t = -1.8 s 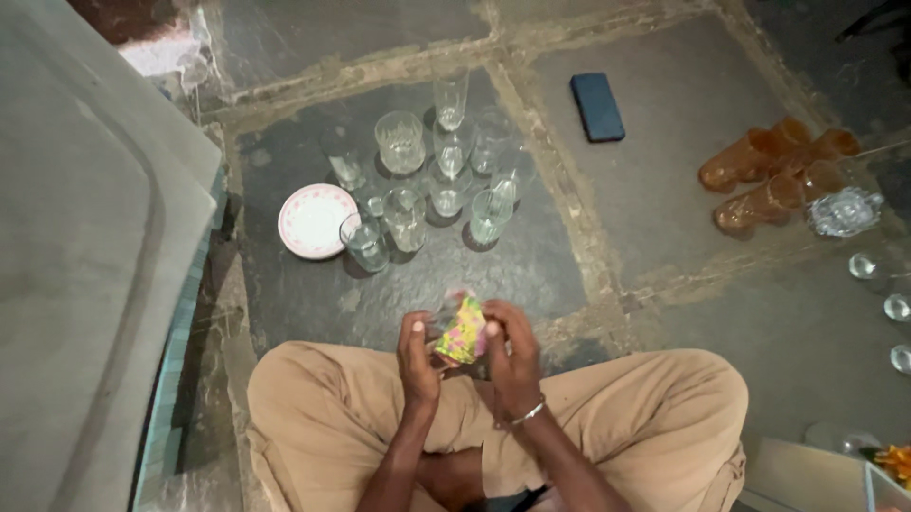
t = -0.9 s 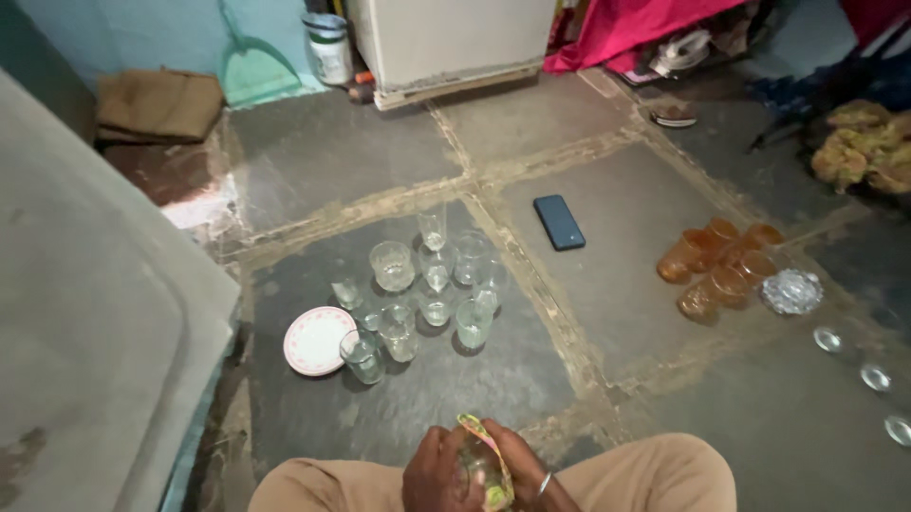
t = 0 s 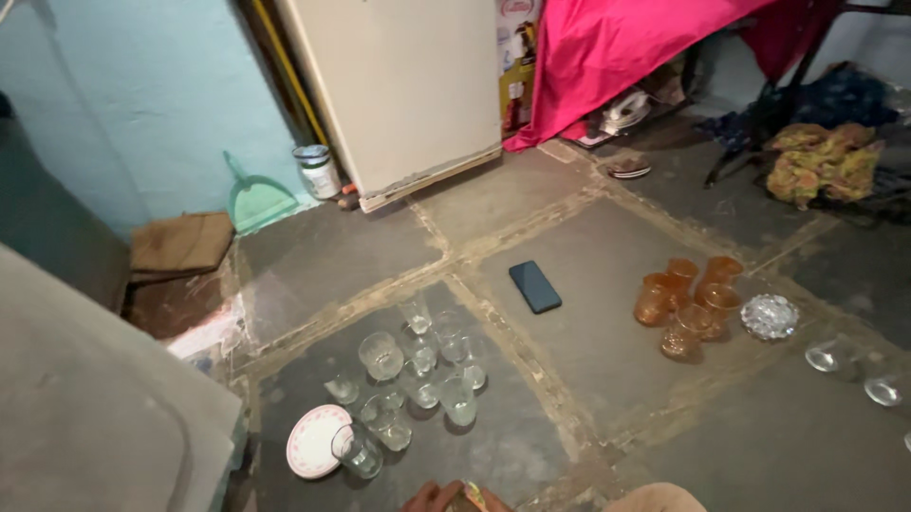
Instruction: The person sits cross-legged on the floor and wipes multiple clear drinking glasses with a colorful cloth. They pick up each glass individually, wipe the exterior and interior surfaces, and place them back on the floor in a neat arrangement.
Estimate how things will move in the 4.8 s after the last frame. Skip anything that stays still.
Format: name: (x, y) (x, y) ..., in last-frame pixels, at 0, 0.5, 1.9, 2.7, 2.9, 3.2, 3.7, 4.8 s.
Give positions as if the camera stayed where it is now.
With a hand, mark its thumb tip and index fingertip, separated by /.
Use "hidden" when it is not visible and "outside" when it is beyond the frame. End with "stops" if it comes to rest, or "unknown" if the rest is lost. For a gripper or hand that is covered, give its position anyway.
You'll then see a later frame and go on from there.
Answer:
short clear drinking glass: hidden hidden (423, 486) (462, 510) (464, 500) (490, 490) (494, 497) (507, 469)
colorful floral cloth: (474, 495) hidden (431, 499) (471, 488) (479, 487) (498, 478) (501, 482) (517, 464)
left hand: (445, 456)/(445, 461) (422, 456)/(430, 460) (423, 493)/(429, 476) (448, 486)/(418, 469) (459, 499)/(435, 477) (498, 508)/(463, 471) (467, 488)/(462, 489) (495, 498)/(468, 453)
right hand: (456, 491)/(458, 493) (464, 488)/(454, 494) outside/(450, 468) (492, 466)/(467, 462) (497, 467)/(471, 459) (514, 465)/(489, 451) (521, 466)/(496, 457) (541, 451)/(511, 434)

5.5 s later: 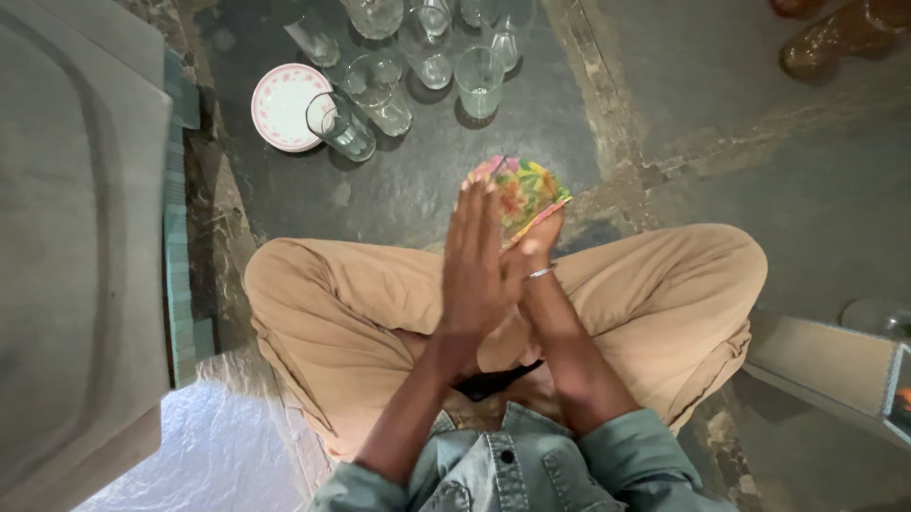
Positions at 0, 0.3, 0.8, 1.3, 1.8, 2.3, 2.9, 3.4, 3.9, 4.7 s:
short clear drinking glass: (512, 203) (507, 201) (489, 223) (495, 204) (490, 228) (473, 217) (414, 234) (435, 244) (452, 241) (455, 223)
colorful floral cloth: (524, 196) (513, 196) (508, 222) (510, 196) (505, 210) (502, 210) (428, 240) (448, 253) (467, 246) (464, 228)
left hand: (525, 240)/(484, 187) (551, 208)/(473, 174) (468, 153)/(502, 189) (509, 203)/(475, 170) (489, 203)/(472, 170) (479, 236)/(451, 209) (380, 208)/(416, 214) (417, 211)/(422, 222) (413, 215)/(437, 220) (391, 207)/(429, 221)
right hand: (550, 186)/(514, 164) (535, 198)/(497, 187) (529, 194)/(500, 187) (530, 186)/(499, 178) (534, 179)/(489, 184) (518, 198)/(496, 190) (422, 288)/(411, 251) (446, 301)/(419, 259) (460, 273)/(456, 267) (454, 261)/(445, 254)

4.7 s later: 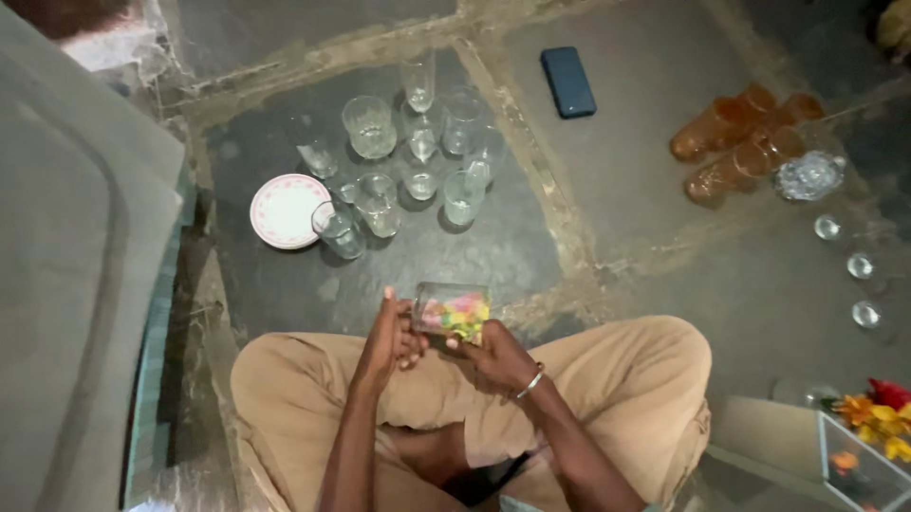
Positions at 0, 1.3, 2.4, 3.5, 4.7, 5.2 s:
short clear drinking glass: (451, 311) (453, 319) (470, 312) (474, 310) (478, 313) (469, 317)
colorful floral cloth: (460, 316) (458, 323) (479, 316) (483, 318) (484, 318) (476, 323)
left hand: (395, 293)/(426, 308) (423, 298)/(434, 321) (426, 297)/(444, 311) (453, 324)/(445, 280) (441, 306)/(441, 303) (444, 306)/(444, 311)
right hand: (449, 346)/(441, 339) (445, 352)/(436, 329) (478, 304)/(473, 311) (531, 276)/(469, 299) (530, 276)/(476, 301) (514, 281)/(467, 303)

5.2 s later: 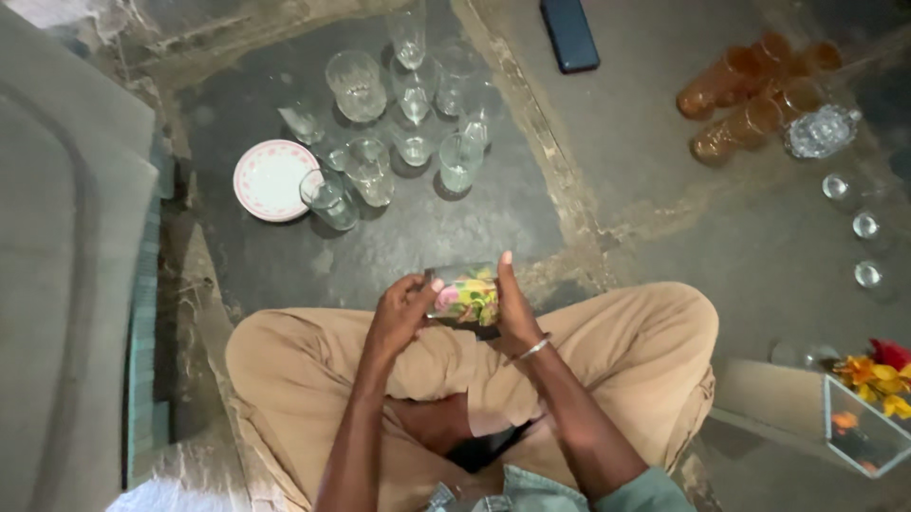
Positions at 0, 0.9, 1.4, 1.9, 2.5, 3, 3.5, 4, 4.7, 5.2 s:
short clear drinking glass: (463, 293) (463, 279) (460, 273) (467, 286) (470, 290) (458, 288) (421, 260) (420, 266) (430, 271) (412, 271)
colorful floral cloth: (470, 299) (471, 291) (467, 287) (473, 298) (473, 300) (464, 299) (525, 253) (451, 274) (458, 283) (479, 254)
left hand: (436, 283)/(436, 288) (419, 269)/(426, 262) (420, 284)/(416, 243) (442, 312)/(436, 255) (441, 309)/(432, 254) (432, 293)/(425, 260) (416, 290)/(394, 252) (432, 312)/(409, 249) (453, 295)/(408, 246) (443, 289)/(392, 244)
right hand: (508, 256)/(460, 279) (516, 243)/(458, 270) (519, 240)/(455, 271) (528, 251)/(460, 283) (530, 251)/(462, 284) (512, 251)/(452, 285) (570, 251)/(544, 227) (418, 342)/(417, 276) (507, 268)/(453, 249) (509, 255)/(486, 234)

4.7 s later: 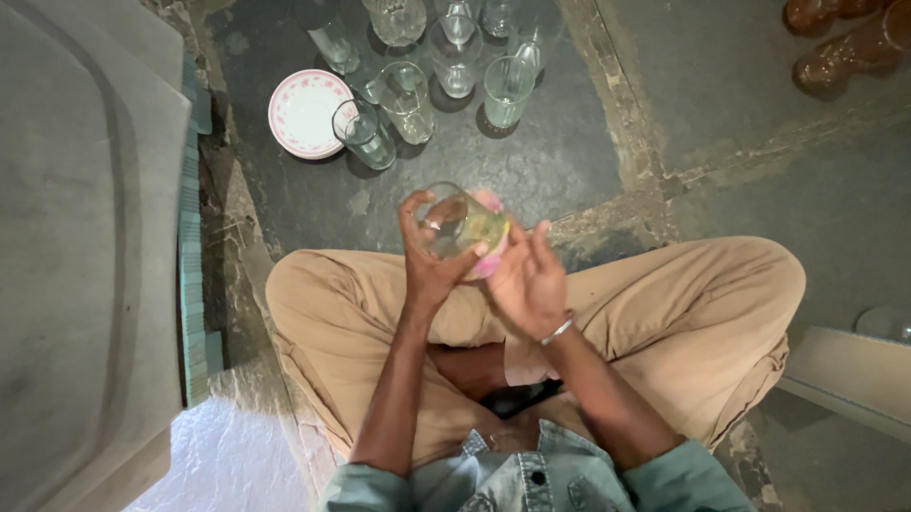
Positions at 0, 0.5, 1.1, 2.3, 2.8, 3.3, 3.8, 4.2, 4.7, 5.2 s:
short clear drinking glass: (458, 223) (439, 224) (448, 164) (475, 151) stops
colorful floral cloth: (487, 236) (510, 204) (542, 194) (549, 211) (647, 253) (642, 258) (489, 228) (517, 218) (586, 221) outside
tall angular beige vase: (851, 377) (851, 377) (851, 377) (851, 377) (851, 377) (851, 377) outside outside outside outside
left hand: (482, 249)/(433, 196) (471, 243)/(416, 195) (478, 188)/(422, 149) (498, 204)/(498, 185) (625, 259)/(629, 248) (616, 250)/(613, 243) (478, 230)/(475, 228) (503, 218)/(499, 214) (580, 217)/(576, 212) outside
right hand: (541, 220)/(482, 199) (543, 205)/(518, 181) (553, 200)/(549, 161) (586, 197)/(567, 182) (650, 264)/(650, 239) outside (884, 420)/outside outside outside outside

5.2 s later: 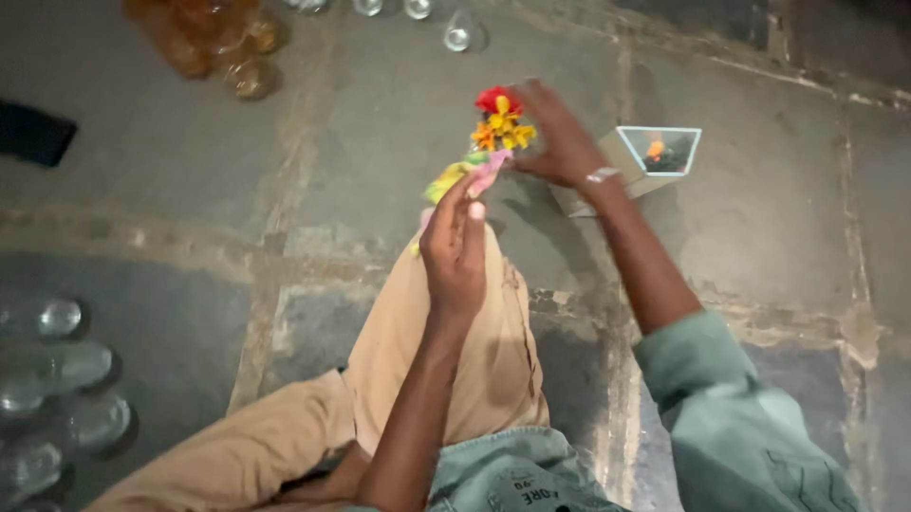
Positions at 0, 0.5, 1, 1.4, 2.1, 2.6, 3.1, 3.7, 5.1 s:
colorful floral cloth: (464, 178) (541, 124) (531, 150) (532, 142) (283, 289) (249, 365) (256, 374) (257, 373) (553, 33)
bunch of red and yellow flowers: (501, 121) (572, 112) (574, 129) (564, 137) (564, 137) (564, 137) (564, 137) (564, 137) hidden
left hand: (480, 215)/(475, 185) (540, 172)/(533, 139) (533, 173)/(527, 143) (531, 165)/(520, 134) (289, 325)/(259, 303) (233, 391)/(233, 374) (225, 381)/(223, 384) (228, 382)/(220, 378) (473, 11)/outside
right hand: (518, 160)/(522, 92) (559, 112)/(557, 85) (585, 128)/(584, 102) (585, 110)/(577, 75) (265, 258)/(266, 277) (249, 361)/(234, 355) (284, 359)/(255, 354) (281, 383)/(269, 371) (578, 24)/(567, 14)

